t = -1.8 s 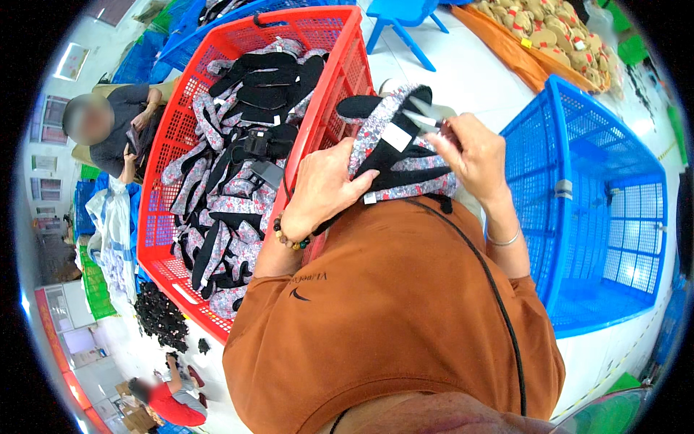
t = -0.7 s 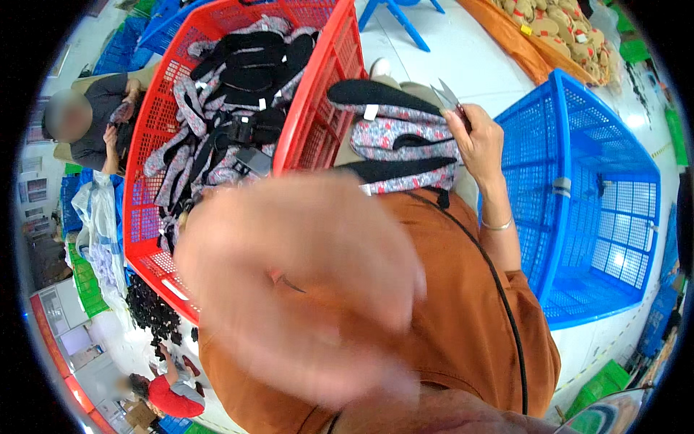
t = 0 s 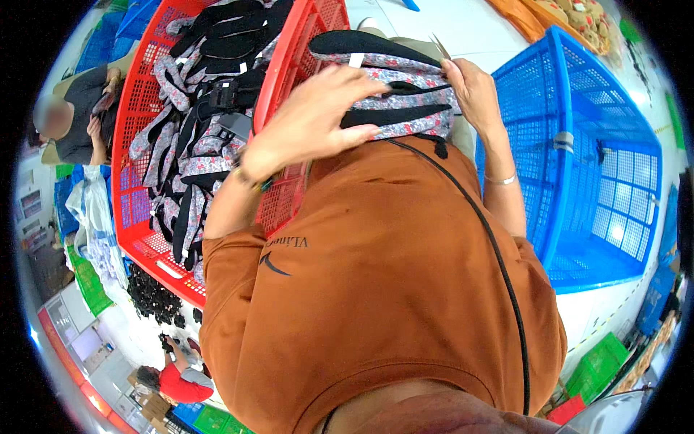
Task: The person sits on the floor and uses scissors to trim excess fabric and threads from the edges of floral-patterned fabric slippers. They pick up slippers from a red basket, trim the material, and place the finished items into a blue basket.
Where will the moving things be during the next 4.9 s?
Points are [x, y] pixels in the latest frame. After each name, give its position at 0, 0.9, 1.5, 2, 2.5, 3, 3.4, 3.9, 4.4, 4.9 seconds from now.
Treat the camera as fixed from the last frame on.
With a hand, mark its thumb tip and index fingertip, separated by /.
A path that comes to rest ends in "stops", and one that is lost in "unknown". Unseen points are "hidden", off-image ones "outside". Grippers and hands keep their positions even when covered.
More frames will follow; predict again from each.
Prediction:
small thread scissors: [445, 54] [427, 63] [407, 77] [384, 84] [415, 43] [448, 25] [407, 46] [404, 37] [423, 27] [425, 36]
floral slipper with black sole: [399, 120] [364, 100] [362, 51] [339, 32] [350, 56] [340, 57] [339, 55] [345, 60] [350, 60] [371, 97]
left hand: [371, 133]/[381, 95] [327, 102]/[343, 82] [323, 60]/[316, 49] [339, 51]/[325, 17] [325, 51]/[334, 35] [319, 51]/[325, 37] [322, 54]/[325, 36] [324, 58]/[330, 40] [328, 59]/[335, 38] [362, 120]/[365, 95]
right hand: [444, 64]/[450, 70] [418, 85]/[424, 69] [396, 89]/[410, 76] [387, 98]/[395, 83] [401, 54]/[415, 48] [438, 35]/[441, 38] [401, 56]/[418, 60] [402, 49]/[417, 51] [419, 38]/[418, 50] [425, 45]/[421, 60]

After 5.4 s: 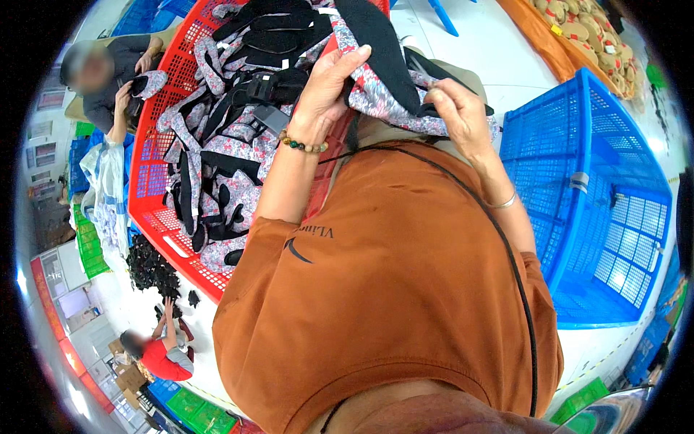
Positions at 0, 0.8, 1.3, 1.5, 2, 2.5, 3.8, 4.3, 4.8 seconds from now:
small thread scissors: [430, 81] [461, 84] [487, 70] [467, 63] [457, 89] [448, 76] [467, 70] [458, 76] [477, 61]
floral slipper with black sole: [382, 67] [411, 65] [429, 69] [418, 76] [427, 65] [426, 61] [428, 70] [429, 72] [437, 94]
left hand: [362, 51]/[374, 47] [383, 50]/[399, 47] [383, 40]/[390, 45] [377, 46]/[392, 42] [400, 49]/[405, 51] [404, 56]/[410, 60] [402, 62]/[408, 68] [404, 63]/[410, 66] [422, 83]/[426, 87]
right hand: [431, 93]/[430, 94] [436, 90]/[440, 89] [462, 84]/[465, 91] [455, 78]/[457, 87] [456, 95]/[468, 98] [443, 84]/[465, 93] [453, 80]/[474, 90] [453, 88]/[476, 88] [454, 77]/[455, 63]

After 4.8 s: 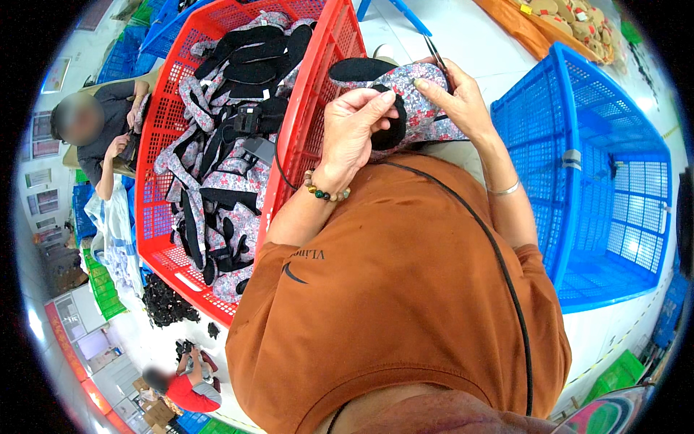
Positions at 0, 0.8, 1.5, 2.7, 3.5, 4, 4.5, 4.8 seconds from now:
small thread scissors: [439, 62] [447, 63] [432, 76] [422, 105] [405, 127] [408, 125] [403, 125] [418, 98]
floral slipper with black sole: [406, 103] [400, 106] [391, 100] [347, 168] stops
left hand: [388, 96]/[393, 99] [384, 120]/[378, 93] [379, 84]/[404, 63] [361, 126]/[374, 129] stops
right hand: [418, 83]/[419, 68] [428, 77]/[425, 70] [424, 95]/[435, 68] [417, 125]/[426, 117] [409, 140]/[430, 130] [407, 139]/[434, 135] [405, 136]/[428, 131] [413, 114]/[433, 115]

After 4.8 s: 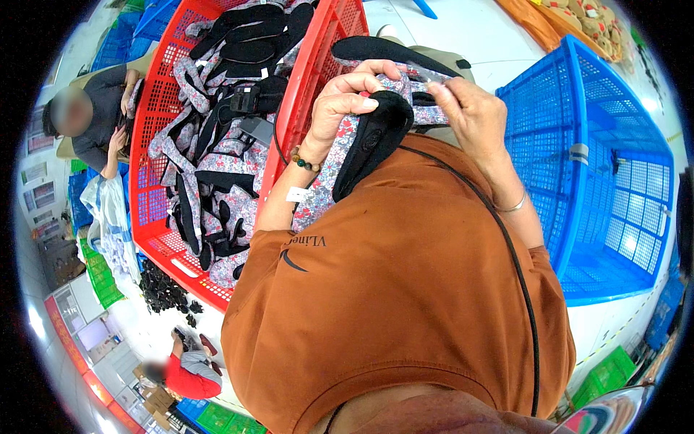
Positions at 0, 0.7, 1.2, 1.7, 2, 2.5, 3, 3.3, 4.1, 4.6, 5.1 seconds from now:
small thread scissors: [432, 79] [444, 65] [427, 78] [387, 106] [410, 81] [406, 75] [418, 71] [424, 75] [427, 78] stops
floral slipper with black sole: [351, 150] [348, 149] [338, 145] [334, 146] [335, 145] [349, 148] [355, 136] [357, 136] [360, 134] [358, 136] [360, 139]
left hand: [373, 105]/[385, 106] [348, 98]/[368, 95] [330, 89]/[354, 80] [323, 89]/[351, 65] [328, 87]/[363, 58] [362, 88]/[381, 86] [244, 313]/[302, 265] [277, 357]/[322, 342] [321, 336]/[335, 326] [215, 412]/outside unknown
right hand: [426, 95]/[446, 98] [425, 78]/[432, 86] [408, 98]/[418, 91] [387, 116]/[404, 101] [404, 96]/[418, 90] [396, 104]/[397, 75] [403, 99]/[406, 77] [407, 103]/[412, 80] [411, 107]/[416, 85] stops

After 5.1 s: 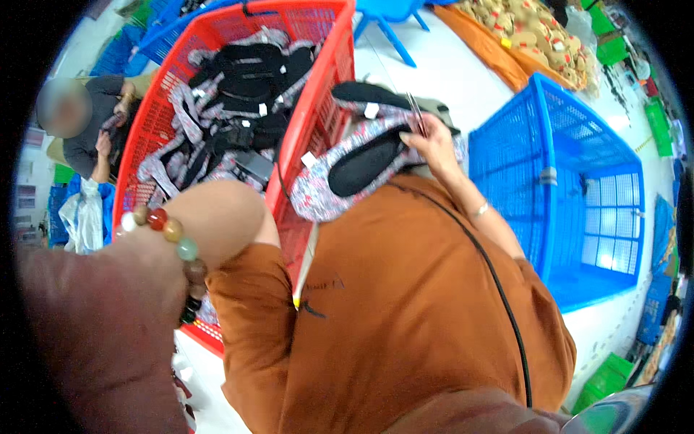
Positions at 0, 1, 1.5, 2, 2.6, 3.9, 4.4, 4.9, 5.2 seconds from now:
small thread scissors: [418, 116] [423, 116] [453, 107] [452, 95] [446, 105] [536, 106] [464, 109] [464, 121] [454, 143]
floral slipper with black sole: [356, 168] [366, 163] [387, 147] [398, 126] [329, 96] [369, 118] [398, 144] [380, 141] [383, 132]
right hand: [404, 136]/[409, 122] [406, 141]/[412, 124] [430, 123]/[434, 113] [423, 117]/[428, 90] [423, 131]/[422, 117] [517, 99]/[504, 101] [438, 134]/[438, 119] [465, 137]/[461, 139] [453, 156]/[464, 148]

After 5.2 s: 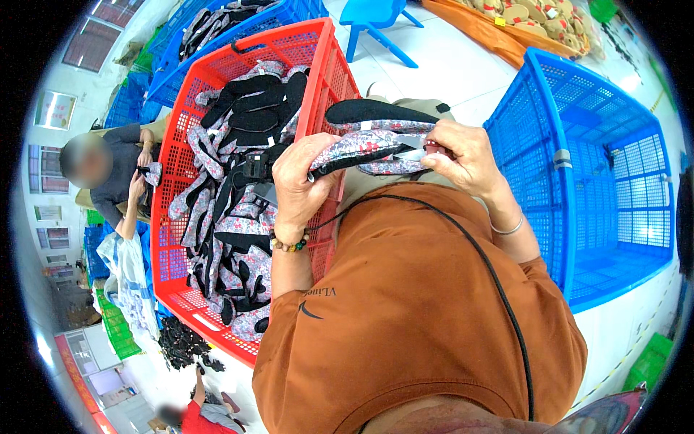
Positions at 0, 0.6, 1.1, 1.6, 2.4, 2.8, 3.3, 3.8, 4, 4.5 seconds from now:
small thread scissors: [421, 148] [413, 151] [438, 119] [455, 98] [469, 105] [449, 108] [472, 110] [434, 117] [439, 104] [432, 126]
floral slipper with black sole: [356, 152] [363, 152] [381, 157] [403, 161] hidden hidden hidden hidden hidden hidden
floral slipper with black sole: [382, 115] [382, 115] [382, 115] [382, 115] [390, 116] [393, 115] [400, 102] [383, 157] [372, 133] [367, 121]
left hand: [343, 163]/[335, 140] [345, 164]/[342, 140] [367, 174]/[359, 142] [370, 207]/[369, 184] [331, 105]/[331, 102] [372, 131]/[366, 107] [360, 115]/[351, 107] [333, 166]/[328, 151] [313, 138]/[303, 137] [363, 137]/[361, 132]
right hand: [419, 161]/[435, 150] [418, 160]/[426, 154] [411, 175]/[413, 134] [443, 108]/[438, 115] [458, 117]/[459, 112] [449, 117]/[444, 113] [457, 114]/[464, 112] [424, 142]/[422, 125] [422, 124]/[423, 118] [409, 132]/[420, 127]

